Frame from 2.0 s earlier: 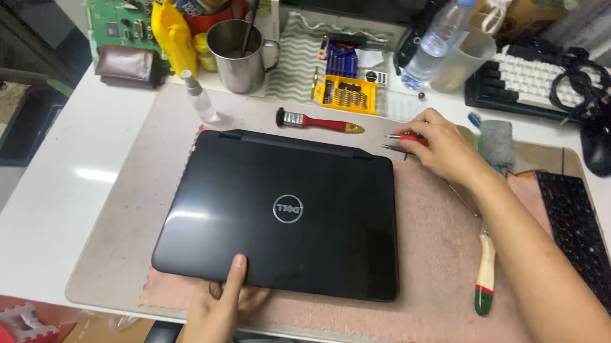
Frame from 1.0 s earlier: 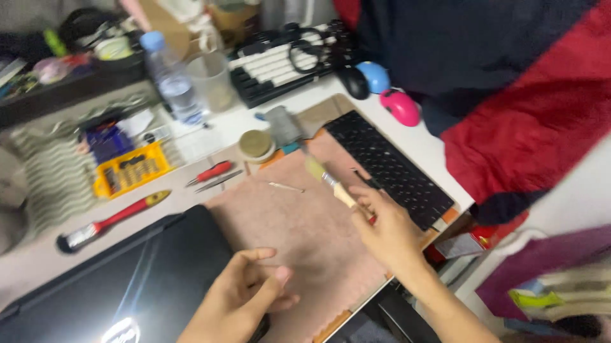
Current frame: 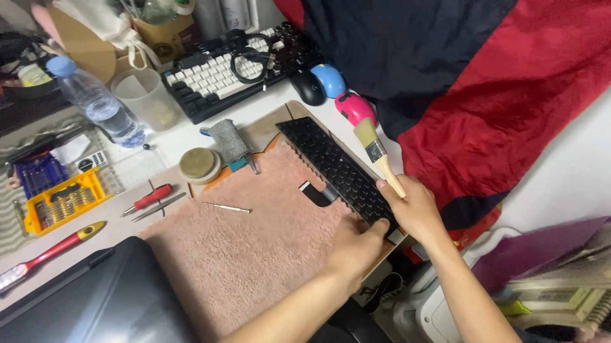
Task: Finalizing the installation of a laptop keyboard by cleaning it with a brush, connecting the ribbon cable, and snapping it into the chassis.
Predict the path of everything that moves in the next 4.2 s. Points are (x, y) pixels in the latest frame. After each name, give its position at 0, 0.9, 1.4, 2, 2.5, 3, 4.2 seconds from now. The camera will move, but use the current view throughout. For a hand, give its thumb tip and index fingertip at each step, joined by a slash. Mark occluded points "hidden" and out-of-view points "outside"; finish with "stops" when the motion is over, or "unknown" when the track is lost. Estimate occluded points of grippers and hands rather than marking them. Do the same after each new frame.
wooden paintbrush with green-tipped handle: (387, 171) (373, 214) (235, 271) (210, 320) (203, 340) (219, 340) (244, 296)
black laptop keyboard: (338, 173) (279, 196) (276, 203) (261, 180) (292, 178) (285, 188) (259, 169)
left hand: (383, 218)/(365, 215) (172, 193)/(220, 180) (184, 199)/(218, 189) (156, 207)/(206, 183) (157, 210)/(215, 184) (169, 208)/(232, 205) (154, 221)/(213, 190)
right hand: (381, 183)/(389, 198) (413, 206)/(431, 199) (253, 246)/(257, 230) (224, 288)/(231, 250) (211, 306)/(209, 277) (208, 307)/(205, 281) (247, 259)/(246, 252)

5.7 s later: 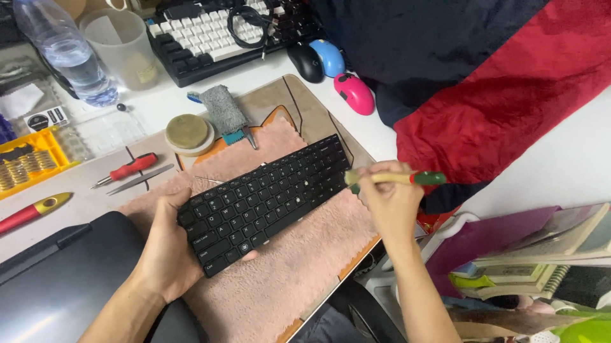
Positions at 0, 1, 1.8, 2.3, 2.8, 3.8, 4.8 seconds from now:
wooden paintbrush with green-tipped handle: (393, 178) (383, 177) (368, 189) (379, 194) (359, 200) (298, 237) (319, 195)
left hand: (188, 189)/(246, 193) (191, 193)/(238, 197) (195, 184)/(243, 195) (194, 188)/(245, 193) (193, 189)/(244, 191) (197, 196)/(231, 202) (198, 186)/(241, 193)
right hand: (357, 176)/(363, 177) (346, 174)/(351, 172) (325, 190)/(329, 186) (333, 190)/(331, 187) (312, 195)/(312, 194) (254, 235)/(258, 233) (276, 198)/(281, 194)

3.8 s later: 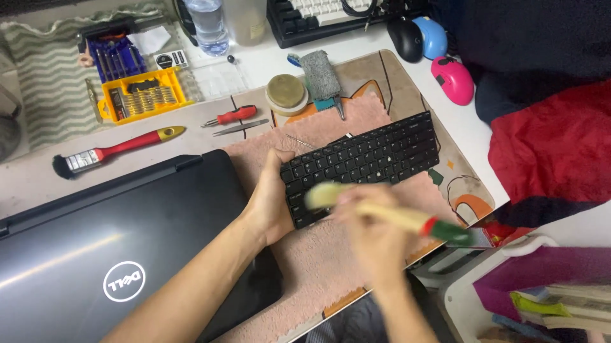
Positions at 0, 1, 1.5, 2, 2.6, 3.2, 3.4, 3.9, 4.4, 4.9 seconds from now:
wooden paintbrush with green-tipped handle: (387, 213) (413, 178) (429, 170) (434, 174) (460, 157) (494, 135) (493, 126) (483, 128) (454, 144) (421, 166)
left hand: (294, 155)/(322, 167) (297, 145)/(330, 160) (296, 147)/(330, 162) (296, 146)/(334, 159) (301, 144)/(336, 162) (292, 140)/(332, 156) (286, 134)/(332, 155) (290, 138)/(331, 155) (293, 143)/(332, 157) (294, 145)/(334, 157)
right hand: (342, 201)/(346, 200) (367, 172)/(371, 169) (387, 168)/(392, 162) (389, 169)/(394, 165) (410, 155)/(412, 153) (448, 134)/(449, 131) (448, 126)/(449, 122) (440, 132)/(439, 126) (411, 143)/(412, 136) (374, 156)/(380, 154)

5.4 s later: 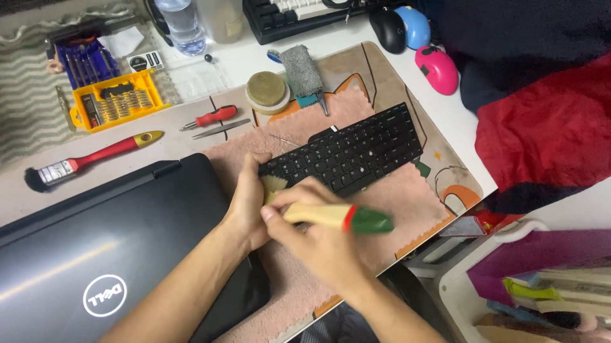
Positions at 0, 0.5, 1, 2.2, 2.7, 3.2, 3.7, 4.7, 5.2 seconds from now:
wooden paintbrush with green-tipped handle: (320, 213) (436, 134) (393, 153) (379, 157) (418, 127) (310, 204) (415, 143) (407, 135) (360, 141)
black laptop keyboard: (341, 158) (336, 171) (342, 170) (341, 170) (330, 175) (332, 172) (330, 178) (334, 176) (351, 179)
left hand: (265, 158)/(289, 176) (276, 149)/(316, 160) (275, 154)/(315, 165) (270, 161)/(312, 167) (270, 159)/(299, 153) (254, 153)/(277, 171) (258, 154)/(295, 155) (254, 158)/(297, 162) (264, 164)/(299, 169)
right hand: (274, 205)/(282, 209) (402, 135)/(407, 132) (357, 154)/(362, 151) (346, 158)/(347, 166) (384, 131)/(386, 126) (266, 198)/(269, 194) (384, 140)/(381, 140) (368, 135)/(377, 120) (338, 151)/(336, 144)

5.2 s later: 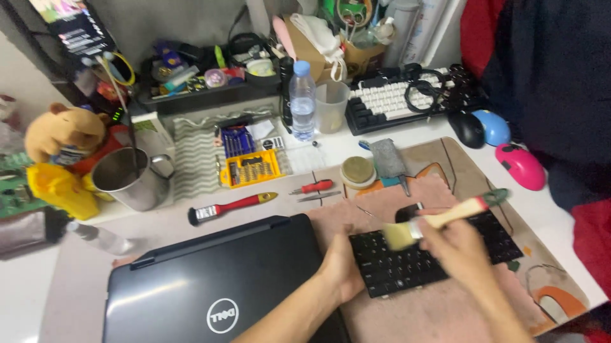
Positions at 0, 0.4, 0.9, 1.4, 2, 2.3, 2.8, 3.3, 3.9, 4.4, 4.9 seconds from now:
wooden paintbrush with green-tipped handle: (443, 218) (529, 195) (427, 229) (561, 197) (508, 218) (560, 210) (503, 235) (441, 247) (566, 215) (486, 220) (482, 224)
left hand: (352, 226)/(383, 235) (354, 225)/(380, 236) (353, 213)/(385, 228) (355, 215)/(386, 228) (356, 213)/(387, 230) (356, 214)/(391, 231) (367, 217)/(390, 234) (365, 219)/(387, 233) (362, 218)/(388, 233) (356, 212)/(384, 229) (355, 215)/(386, 231)
right hand: (421, 224)/(417, 218) (507, 202)/(508, 195) (406, 237)/(406, 226) (523, 204)/(527, 191) (482, 224)/(486, 214) (516, 212)/(519, 203) (485, 243)/(482, 226) (424, 253)/(420, 234) (530, 219)/(533, 208) (464, 225)/(467, 215) (460, 235)/(449, 237)

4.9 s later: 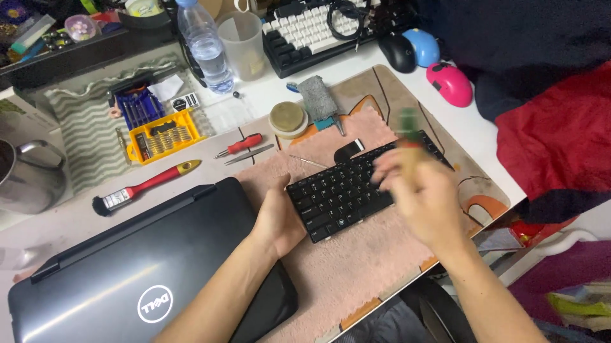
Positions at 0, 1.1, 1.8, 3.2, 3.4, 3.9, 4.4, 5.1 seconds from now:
wooden paintbrush with green-tipped handle: (410, 157) (375, 162) (486, 109) (334, 194) (392, 160) (355, 194) (478, 148) (513, 159)
left hand: (289, 172)/(325, 181) (290, 171)/(324, 176) (292, 174)/(326, 179) (293, 179)/(316, 188) (295, 178)/(324, 184) (295, 176)/(322, 184) (293, 172)/(327, 181) (323, 187)/(328, 185)
right hand: (390, 172)/(380, 176) (371, 145)/(339, 166) (456, 116)/(458, 109) (317, 198)/(312, 199) (376, 168)/(373, 168) (337, 200)/(339, 201) (453, 157)/(455, 157) (481, 163)/(473, 164)

